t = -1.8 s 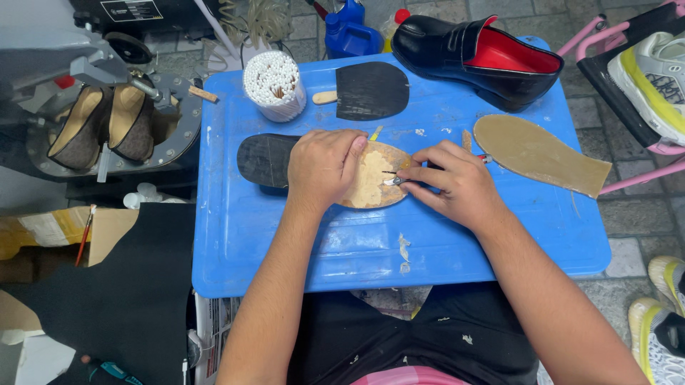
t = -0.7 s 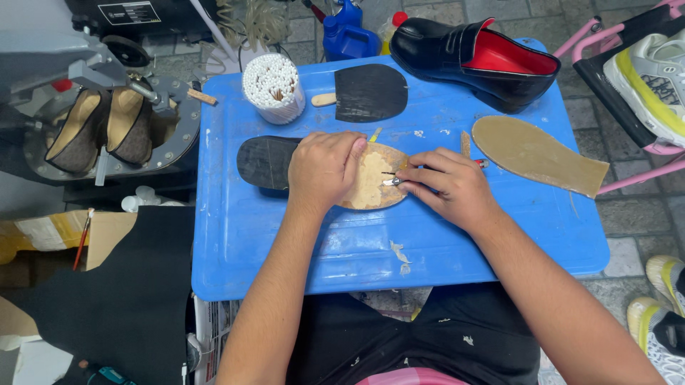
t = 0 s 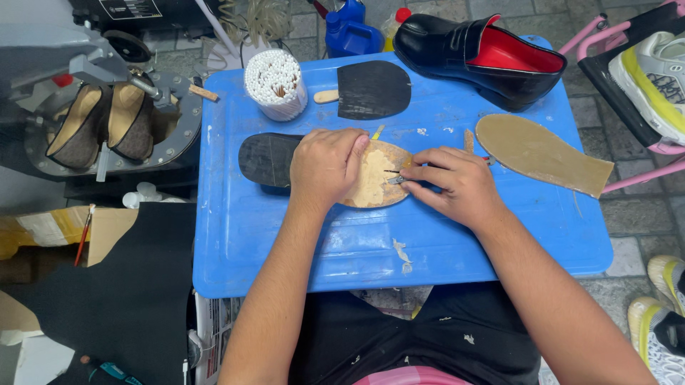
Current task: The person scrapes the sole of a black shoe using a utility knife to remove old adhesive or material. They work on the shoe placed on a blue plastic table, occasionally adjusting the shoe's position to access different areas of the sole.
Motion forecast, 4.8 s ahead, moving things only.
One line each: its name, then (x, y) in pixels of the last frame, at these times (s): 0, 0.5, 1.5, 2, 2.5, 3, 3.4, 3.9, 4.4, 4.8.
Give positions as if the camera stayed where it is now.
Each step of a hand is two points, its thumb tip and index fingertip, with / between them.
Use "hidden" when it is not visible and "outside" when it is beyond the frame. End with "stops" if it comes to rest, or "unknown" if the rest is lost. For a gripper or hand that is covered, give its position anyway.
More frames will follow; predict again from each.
right hand: (407, 186)/(407, 175) (409, 188)/(403, 174) (408, 189)/(392, 174) (414, 189)/(385, 177) (406, 191)/(391, 178) (411, 190)/(390, 179) (409, 185)/(391, 173) (407, 189)/(390, 178) (410, 182)/(400, 165) (407, 182)/(408, 172)

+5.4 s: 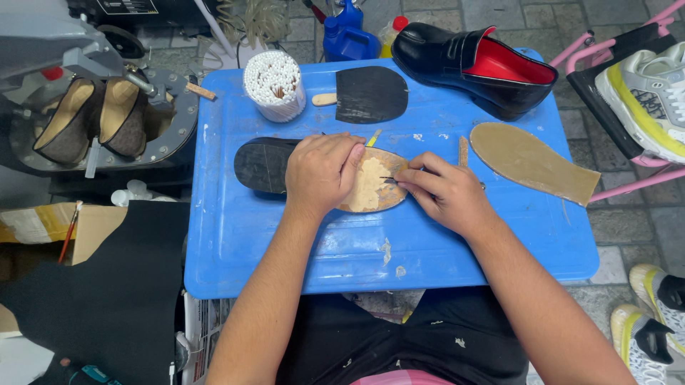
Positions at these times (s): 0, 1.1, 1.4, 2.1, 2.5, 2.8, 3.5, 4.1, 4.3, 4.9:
red and black utility knife: (436, 183) (433, 184) (434, 185) (436, 183) (438, 179) (437, 178) (436, 178) (435, 181) (436, 180) (463, 175)
right hand: (402, 188)/(399, 177) (397, 192)/(397, 180) (397, 193)/(397, 182) (399, 192)/(398, 181) (400, 191)/(397, 180) (400, 190)/(397, 179) (400, 191)/(400, 185) (398, 191)/(404, 188) (399, 191)/(402, 187) (432, 178)/(433, 169)

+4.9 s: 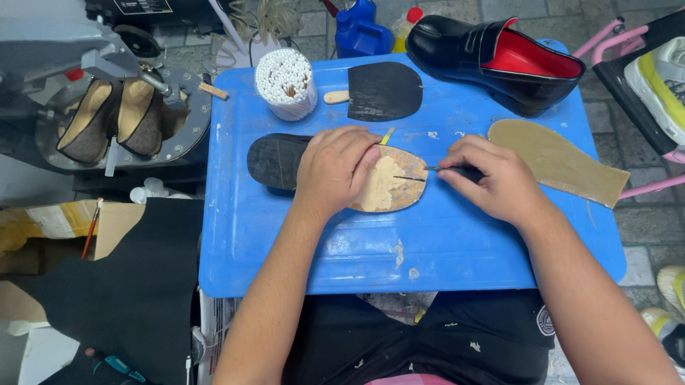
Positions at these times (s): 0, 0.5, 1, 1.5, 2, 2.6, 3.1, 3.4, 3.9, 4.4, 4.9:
black shoe with worn tan sole: (337, 171) (339, 171) (336, 162) (335, 164) (334, 162) (339, 157) (335, 163) (340, 156) (340, 150) (338, 159) (343, 153)
red and black utility knife: (477, 173) (497, 179) stops
left hand: (379, 151)/(377, 139) (381, 171)/(383, 158) (385, 193)/(385, 186) (394, 196)/(388, 171) (395, 191)/(385, 174) (389, 188)/(384, 182) (392, 191)/(386, 184) (394, 189)/(387, 184) (381, 203)/(378, 192) (391, 211)/(380, 179) (381, 210)/(378, 195)
right hand: (444, 176)/(446, 167) (410, 165)/(403, 141) (398, 152)/(388, 146) (399, 154)/(389, 146) (398, 151)/(385, 149) (401, 146)/(390, 144) (397, 155)/(389, 147) (401, 150)/(392, 146) (406, 146)/(392, 144) (403, 152)/(393, 147) (408, 147)/(395, 143)

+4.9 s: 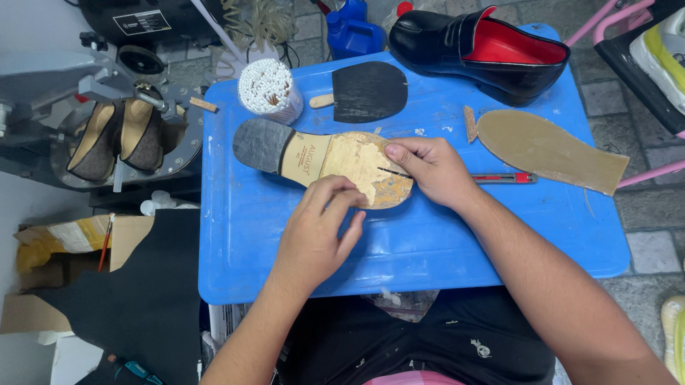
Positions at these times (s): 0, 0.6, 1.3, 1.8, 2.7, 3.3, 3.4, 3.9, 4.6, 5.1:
black shoe with worn tan sole: (323, 161) (322, 165) (323, 164) (322, 163) (323, 166) (322, 213) (322, 213) (316, 215) (306, 211) (305, 216)
left hand: (361, 217)/(357, 202) (381, 213)/(372, 196) (383, 222)/(375, 192) (369, 216)/(369, 199) (381, 207)/(369, 183) (385, 225)/(393, 218) (394, 229)/(395, 223) (394, 220)/(395, 202) (374, 169)/(371, 158) (357, 170)/(356, 153)
right hand: (390, 149)/(380, 146) (388, 151)/(378, 147) (389, 150)/(380, 146) (389, 146)/(379, 144) (388, 150)/(379, 145) (386, 159)/(370, 164) (384, 172)/(370, 164) (381, 155)/(366, 145) (398, 199)/(383, 175) (390, 208)/(383, 194)

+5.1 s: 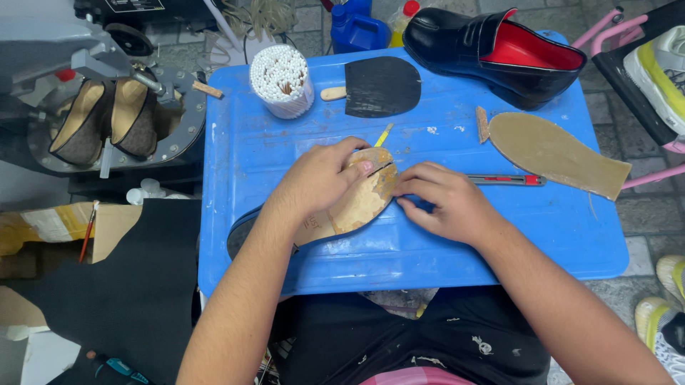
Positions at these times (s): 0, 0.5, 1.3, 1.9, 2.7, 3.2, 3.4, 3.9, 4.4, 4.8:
black shoe with worn tan sole: (315, 209) (316, 203) (314, 199) (311, 199) (321, 205) (336, 194) (337, 192) stops
left hand: (371, 164)/(368, 148) (373, 159)/(372, 149) (374, 158)/(371, 150) (372, 158)/(370, 151) (378, 166)/(375, 147) (367, 222)/(367, 218) (369, 222)/(368, 221) (380, 218)/(376, 208) (378, 223)/(374, 207) (377, 222)/(375, 219)
right hand: (402, 204)/(397, 190) (404, 203)/(380, 200) (392, 214)/(381, 205) (399, 206)/(379, 200) (386, 190)/(390, 142) (400, 162)/(391, 141) stops

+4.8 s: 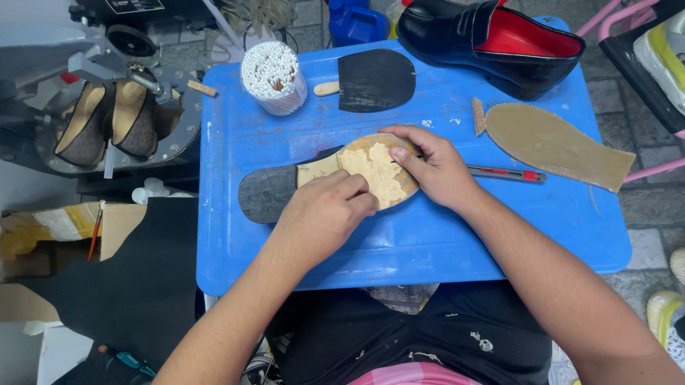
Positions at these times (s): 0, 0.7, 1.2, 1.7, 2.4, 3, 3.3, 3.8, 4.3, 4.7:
black shoe with worn tan sole: (329, 182) (330, 179) (328, 180) (327, 182) (328, 182) (328, 184) (327, 184) (328, 181) (327, 191) (317, 204)
left hand: (368, 216)/(366, 213) (375, 210)/(368, 202) (366, 215)/(361, 211) (374, 215)/(362, 207) (378, 204)/(371, 197) (397, 214)/(393, 207) (392, 208)/(386, 195) (367, 188)/(363, 170) (372, 162)/(349, 143) (352, 159)/(333, 158)
right hand: (391, 150)/(382, 133) (392, 147)/(384, 130) (391, 149)/(383, 130) (391, 149)/(383, 132) (392, 150)/(384, 131) (390, 151)/(384, 131) (390, 153)/(383, 133) (392, 152)/(385, 134) (396, 157)/(388, 134) (458, 171)/(462, 157)

